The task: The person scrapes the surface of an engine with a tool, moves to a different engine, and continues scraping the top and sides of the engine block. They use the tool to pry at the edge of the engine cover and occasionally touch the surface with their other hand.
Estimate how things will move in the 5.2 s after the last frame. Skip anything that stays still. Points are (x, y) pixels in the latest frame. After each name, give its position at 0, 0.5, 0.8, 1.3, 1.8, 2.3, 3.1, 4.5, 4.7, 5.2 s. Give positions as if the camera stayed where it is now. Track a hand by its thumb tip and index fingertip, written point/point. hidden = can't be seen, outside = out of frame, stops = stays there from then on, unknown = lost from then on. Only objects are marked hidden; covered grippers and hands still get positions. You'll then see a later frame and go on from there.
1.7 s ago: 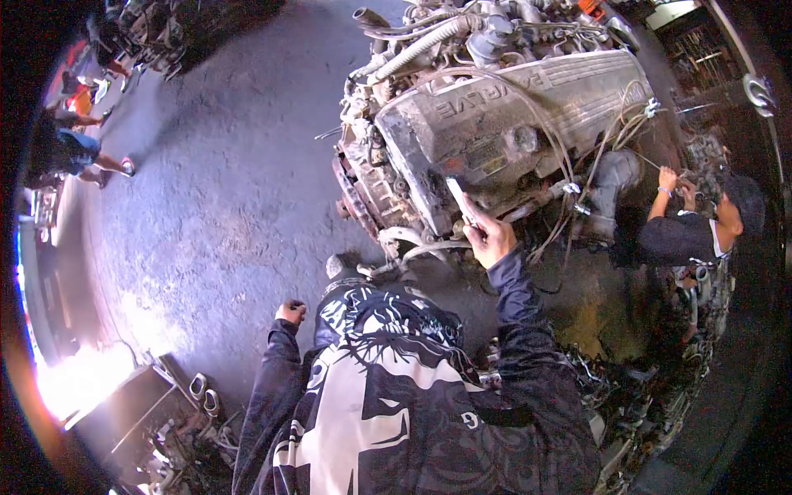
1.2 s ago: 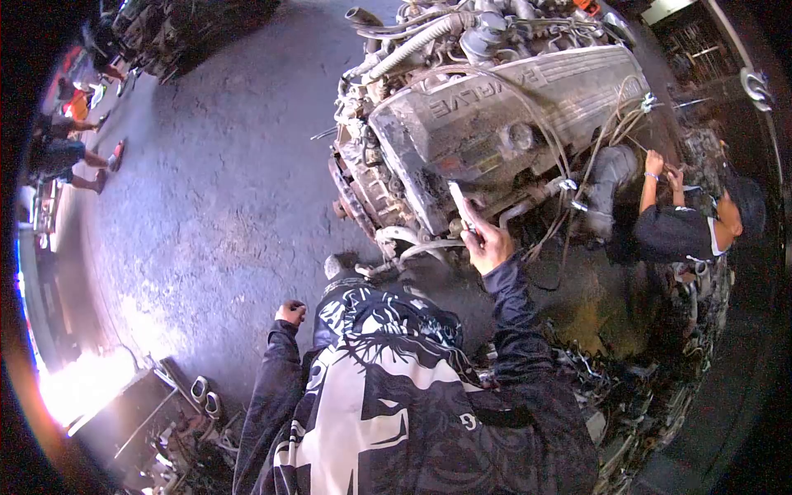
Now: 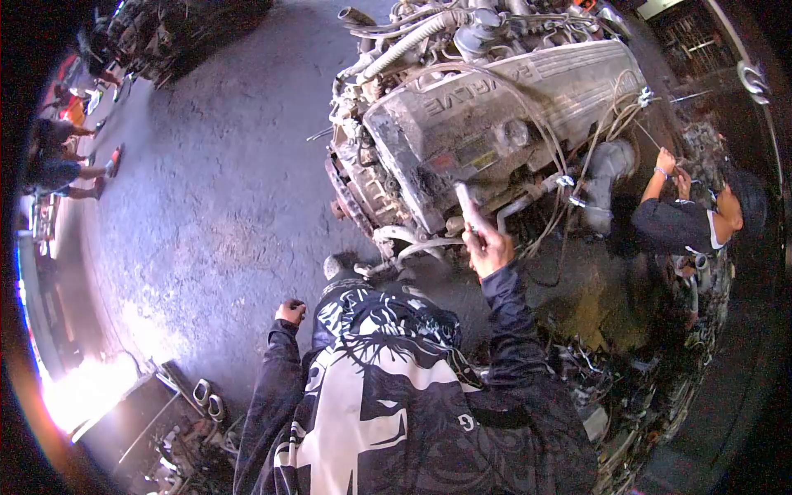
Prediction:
red and black utility knife: (473, 219) (470, 218) (454, 226) (454, 227) (447, 216) (382, 240) (404, 245) (431, 232) (421, 219) (430, 231)
right hand: (468, 233)/(473, 206) (458, 235)/(467, 206) (453, 239)/(459, 209) (452, 239)/(457, 211) (445, 231)/(455, 200) (386, 253)/(386, 214) (404, 246)/(405, 219) (426, 243)/(435, 222) (415, 229)/(427, 206) (428, 239)/(438, 214)

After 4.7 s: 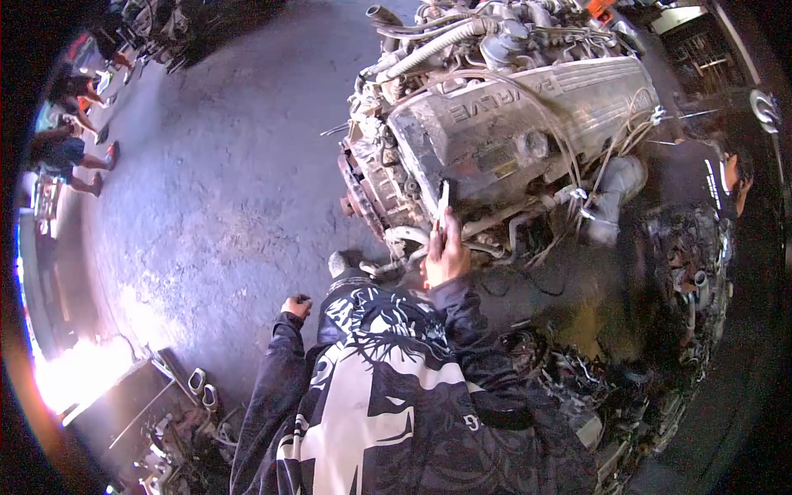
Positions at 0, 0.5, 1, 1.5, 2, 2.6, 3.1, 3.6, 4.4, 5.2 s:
red and black utility knife: (439, 223) (450, 235) (447, 240) (440, 241) (436, 219) (445, 225) (451, 238) (445, 220) (419, 232) (430, 240)
left hand: (311, 300)/(309, 300) (312, 293)/(311, 293) (307, 293)/(305, 293) (296, 287)/(295, 287) (290, 275)/(289, 275) (296, 280)/(295, 279) (301, 281)/(301, 280) (302, 290)/(301, 290) (309, 289)/(308, 288) (314, 283)/(313, 282)
right hand: (433, 232)/(447, 210) (447, 243)/(458, 219) (441, 248)/(459, 225) (434, 252)/(451, 229) (436, 231)/(449, 209) (442, 228)/(455, 211) (449, 244)/(463, 223) (439, 227)/(456, 208) (426, 242)/(431, 215) (434, 243)/(437, 219)

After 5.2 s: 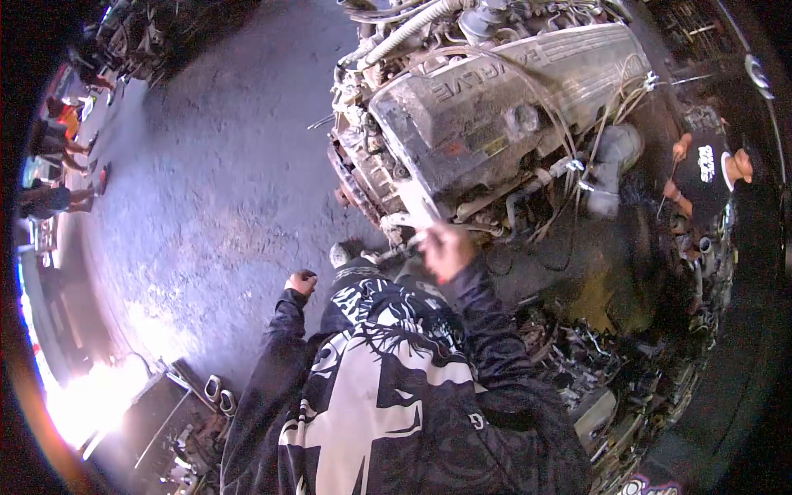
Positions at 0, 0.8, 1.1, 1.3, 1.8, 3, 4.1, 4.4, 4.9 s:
red and black utility knife: (423, 225) (445, 215) (461, 209) (483, 195) (483, 199) (459, 208) (401, 214) (413, 222) (413, 226)
left hand: (315, 279)/(313, 277) (314, 288)/(312, 287) (312, 284)/(311, 284) (320, 295)/(318, 295) (351, 339)/(351, 339) (335, 339)/(334, 338) (264, 319)/(265, 318) (231, 291)/(233, 290) (266, 173)/(268, 172)
right hand: (427, 228)/(428, 204) (451, 224)/(452, 195) (466, 216)/(465, 184) (477, 211)/(475, 181) (479, 214)/(474, 184) (457, 221)/(454, 192) (410, 216)/(423, 193) (410, 224)/(437, 205) (406, 226)/(437, 207)

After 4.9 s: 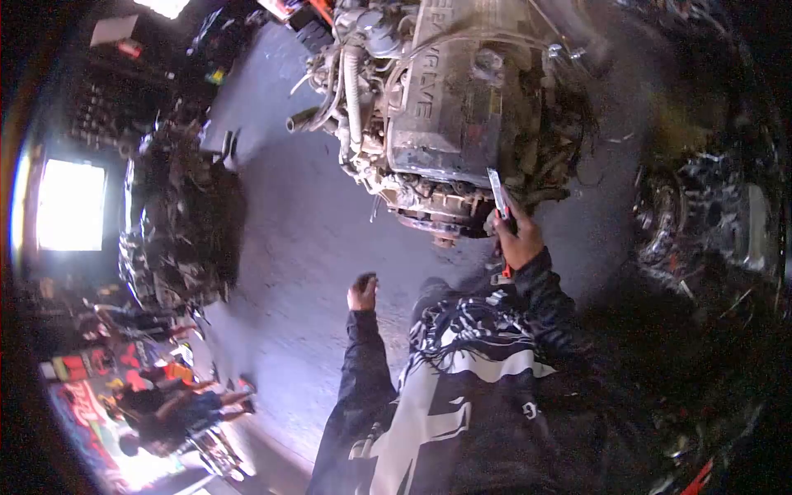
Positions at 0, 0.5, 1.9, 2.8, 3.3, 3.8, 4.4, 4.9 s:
red and black utility knife: (502, 215) (493, 211) (441, 196) (443, 187) (424, 184) (417, 179) (423, 177) (431, 174)
left hand: (372, 278)/(373, 275) (337, 104)/(339, 98) (320, 105)/(319, 106) stops
right hand: (498, 220)/(504, 187) (486, 218)/(502, 194) (445, 201)/(456, 187) (432, 192)/(448, 171) (420, 191)/(432, 178) (407, 186)/(429, 164) (416, 186)/(426, 168) (425, 180)/(434, 166)

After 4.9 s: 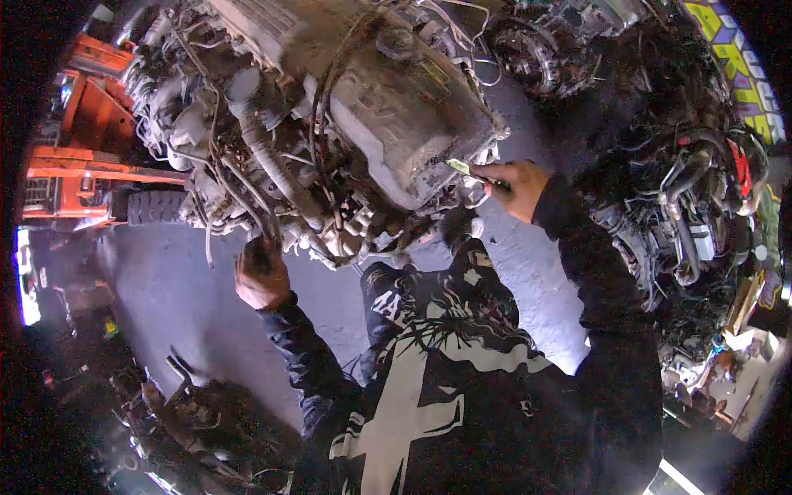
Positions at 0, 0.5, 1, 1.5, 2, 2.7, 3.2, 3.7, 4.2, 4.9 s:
red and black utility knife: (481, 177) (483, 177) (495, 183) (488, 195) (484, 188) (487, 189) (469, 201) (467, 203) (466, 203) (457, 214)
right hand: (485, 187)/(472, 170) (488, 189)/(472, 169) (500, 210)/(494, 169) (496, 218)/(498, 178) (488, 220)/(487, 181) (492, 217)/(491, 180) (479, 225)/(481, 187) (475, 226)/(476, 189) (471, 232)/(467, 195) (463, 242)/(463, 206)

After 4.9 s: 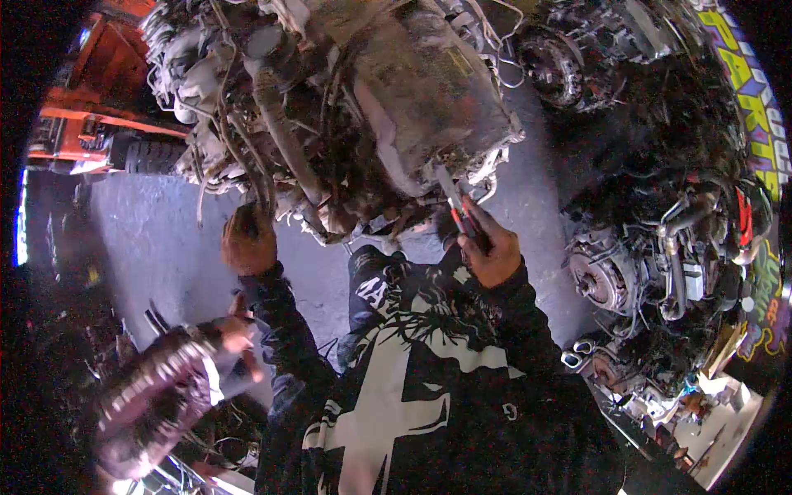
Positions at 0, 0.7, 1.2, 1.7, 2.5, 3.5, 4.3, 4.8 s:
red and black utility knife: (460, 209) (451, 216) (453, 228) (466, 227) (474, 225) (469, 212) stops
right hand: (462, 238)/(468, 202) (454, 245)/(460, 205) (454, 255)/(461, 214) (476, 249)/(468, 207) (474, 256)/(479, 204) (478, 234)/(467, 193) (480, 241)/(468, 198) (480, 241)/(468, 201)

